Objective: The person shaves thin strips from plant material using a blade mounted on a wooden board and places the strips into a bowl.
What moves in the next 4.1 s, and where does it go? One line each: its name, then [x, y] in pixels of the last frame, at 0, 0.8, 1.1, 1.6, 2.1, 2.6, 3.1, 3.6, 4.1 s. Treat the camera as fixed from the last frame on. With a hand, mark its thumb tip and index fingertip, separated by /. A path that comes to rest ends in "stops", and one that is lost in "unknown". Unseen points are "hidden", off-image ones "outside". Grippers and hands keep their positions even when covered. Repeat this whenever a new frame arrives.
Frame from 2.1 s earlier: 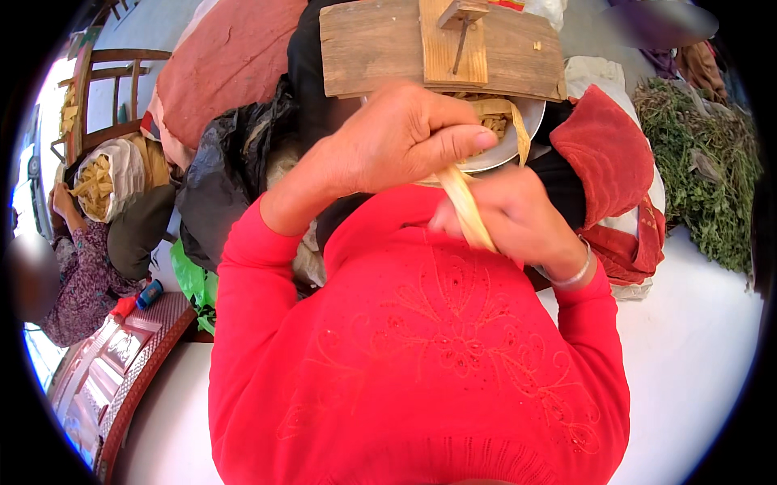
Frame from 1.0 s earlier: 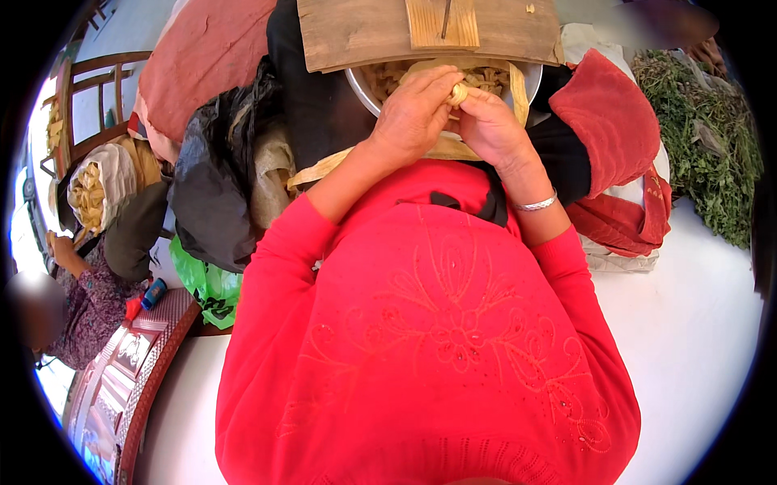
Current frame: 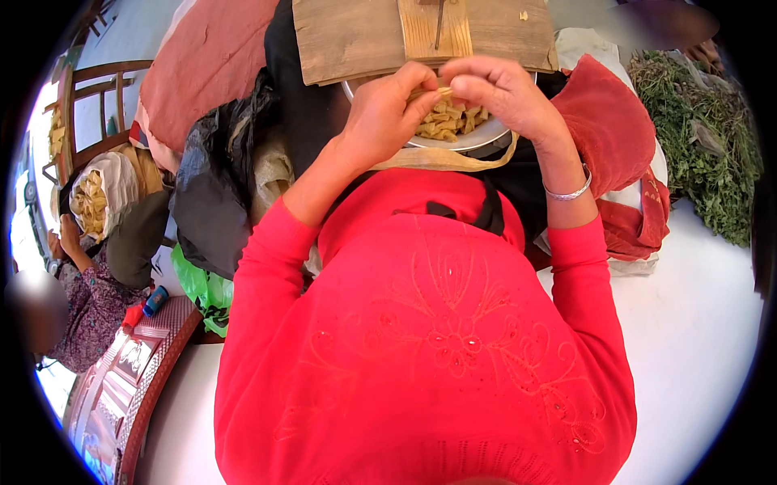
long pale yellow strip: [442, 92] [449, 84] [443, 95] [464, 148] [455, 72] [455, 108] [455, 100] [443, 102] [467, 117]
left hand: [432, 97]/[426, 89] [408, 22]/[403, 23] [452, 70]/[461, 76] [443, 81]/[462, 113] [447, 95]/[448, 91] [450, 121]/[456, 93] [445, 115]/[458, 126] [426, 115]/[424, 104] [433, 86]/[429, 85]
right hand: [455, 84]/[444, 80] [474, 36]/[472, 31] [447, 57]/[455, 58] [444, 159]/[424, 163] [458, 69]/[456, 63] [455, 105]/[440, 110] [466, 76]/[463, 79] [457, 109]/[479, 113] [462, 79]/[452, 80]

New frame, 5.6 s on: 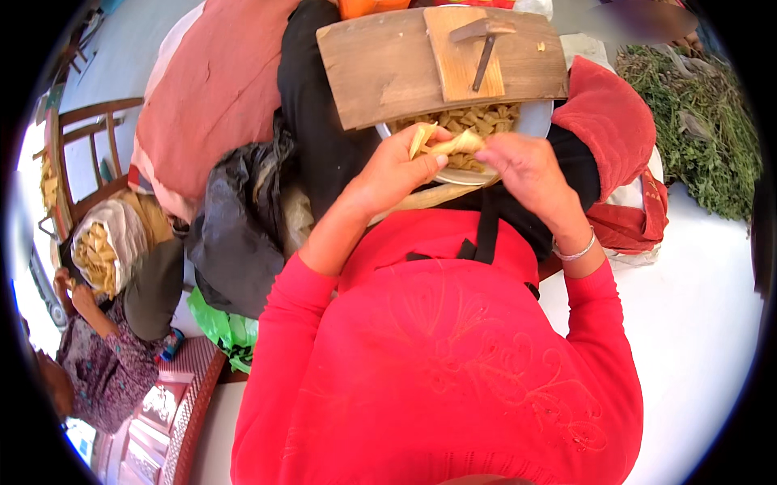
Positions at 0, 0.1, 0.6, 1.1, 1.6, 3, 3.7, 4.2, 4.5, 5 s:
long pale yellow strip: [444, 147] [436, 157] [529, 169] [538, 152] [491, 141] [489, 174] [467, 141] [503, 186] [510, 165] [508, 115]
left hand: [447, 156]/[449, 138] [452, 166]/[455, 163] [536, 198]/[535, 185] [547, 186]/[549, 158] [480, 156]/[482, 144] [470, 143]/[465, 136] [453, 62]/[446, 63] [509, 124]/[521, 120] [498, 154]/[492, 138] [500, 138]/[514, 136]
right hand: [484, 156]/[493, 155] [499, 140]/[497, 118] [547, 111]/[553, 116] [522, 142]/[517, 119] [484, 139]/[481, 147] [489, 127]/[476, 118] [489, 70]/[488, 67] [503, 88]/[511, 94] [514, 160]/[520, 163] [503, 108]/[494, 95]

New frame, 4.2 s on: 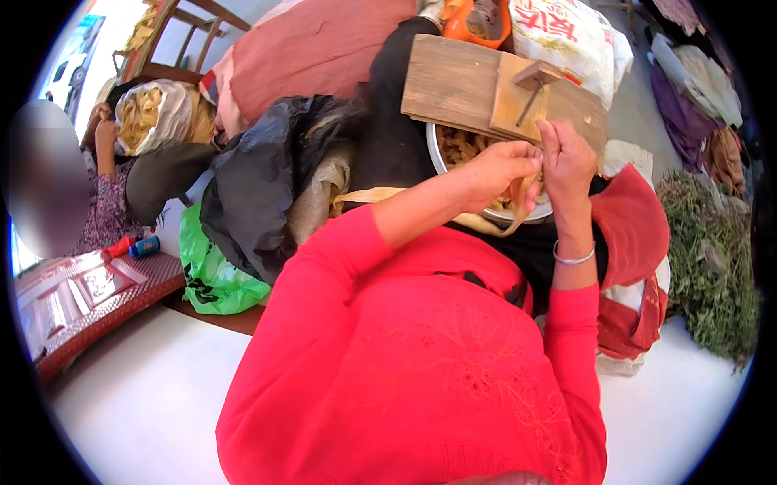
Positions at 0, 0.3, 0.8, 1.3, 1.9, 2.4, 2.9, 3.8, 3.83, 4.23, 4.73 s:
long pale yellow strip: [516, 212] [527, 181] [539, 144] [523, 174] [523, 161] [497, 178] [513, 123] [462, 193] [462, 196] [486, 225] [479, 164]
left hand: [538, 157]/[550, 162] [519, 159]/[518, 148] [526, 157]/[539, 164] [505, 178]/[512, 167] [519, 158]/[517, 154] [485, 165]/[483, 164] [509, 127]/[511, 117] [525, 140]/[523, 143] [526, 146]/[524, 149] [492, 166]/[494, 176] [478, 186]/[483, 180]
right hand: [541, 123]/[547, 132] [532, 181]/[538, 189] [537, 139]/[532, 126] [517, 169]/[513, 176] [525, 167]/[523, 162] [566, 143]/[555, 136] [556, 140]/[557, 141] [528, 129]/[534, 127] [532, 129]/[537, 130] [482, 227]/[465, 219] [482, 166]/[482, 151]

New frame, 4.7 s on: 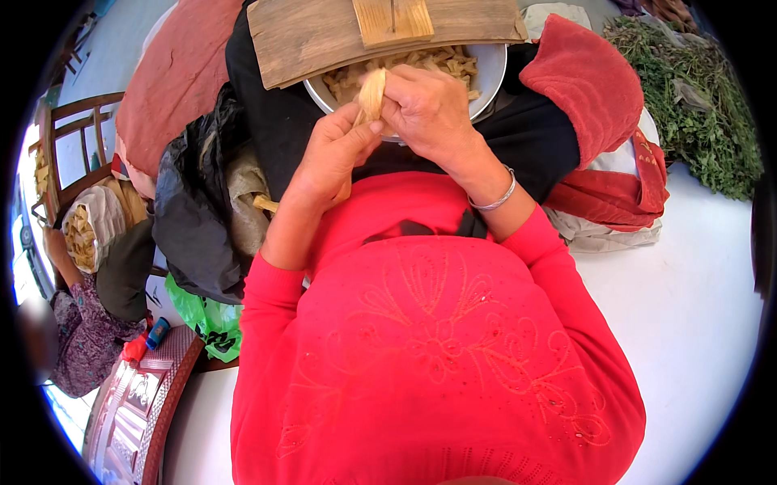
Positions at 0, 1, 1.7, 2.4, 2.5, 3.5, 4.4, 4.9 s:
long pale yellow strip: [371, 95] [394, 84] [404, 109] [395, 15] [394, 12] [397, 94] [373, 104] [428, 127]
left hand: [380, 120]/[385, 110] [390, 83]/[401, 86] [383, 115]/[378, 115] [373, 20]/[376, 22] [371, 15]/[369, 16] [395, 107]/[401, 90] [392, 113]/[392, 102] [449, 140]/[444, 143]
right hand: [376, 96]/[368, 79] [405, 80]/[399, 77] [441, 101]/[451, 98] [427, 7]/[425, 13] [424, 8]/[425, 13] [450, 93]/[445, 89] [438, 103]/[440, 91] [409, 84]/[427, 82]

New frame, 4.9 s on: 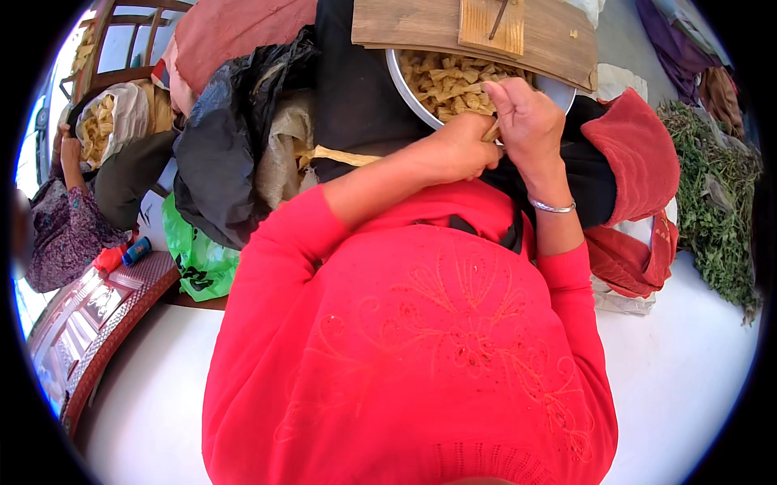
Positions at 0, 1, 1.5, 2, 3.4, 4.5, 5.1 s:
long pale yellow strip: [490, 132] [503, 85] [492, 107] [502, 77] [505, 77] [486, 18] [347, 124]
left hand: [504, 151]/[498, 153] [505, 105]/[501, 108] [472, 106]/[484, 92] [493, 83]/[488, 75] [475, 81]/[485, 70] [473, 11]/[474, 16] [502, 78]/[502, 82]
right hand: [489, 87]/[504, 92] [518, 76]/[510, 55] [492, 104]/[470, 105] [499, 89]/[496, 83] [523, 77]/[518, 86] [523, 28]/[518, 31] [503, 55]/[504, 48]

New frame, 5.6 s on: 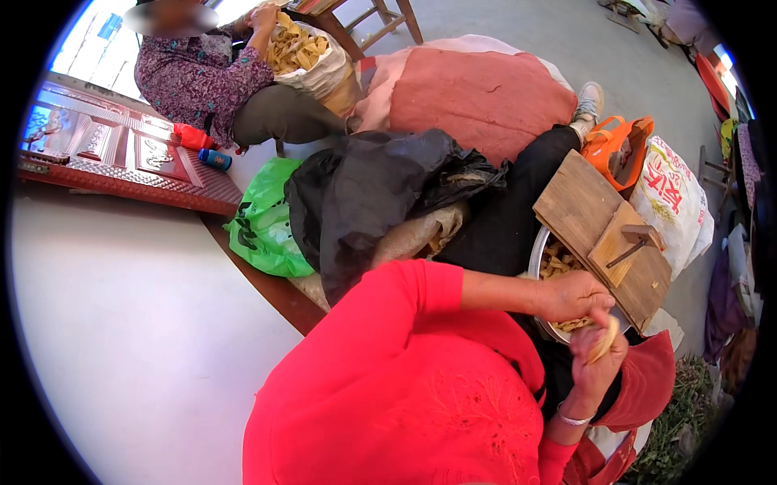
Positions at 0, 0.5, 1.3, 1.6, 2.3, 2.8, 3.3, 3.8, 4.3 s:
long pale yellow strip: [602, 339] [600, 303] [553, 299] [577, 300] [610, 300] [579, 305] [601, 299] [589, 302] [573, 314]
left hand: [605, 311]/[601, 315] [591, 319]/[605, 313] [545, 297]/[546, 290] [566, 305]/[560, 305] [603, 303]/[606, 310] [571, 302]/[583, 301] [596, 304]/[598, 291] [574, 303]/[571, 304] [561, 300]/[551, 299]
right hand: [595, 323]/[590, 312] [610, 297]/[617, 280] [577, 323]/[579, 326] [610, 315]/[628, 301] [610, 295]/[610, 280] [574, 306]/[568, 309] [595, 303]/[595, 296] [610, 302]/[612, 294] [595, 330]/[598, 333]

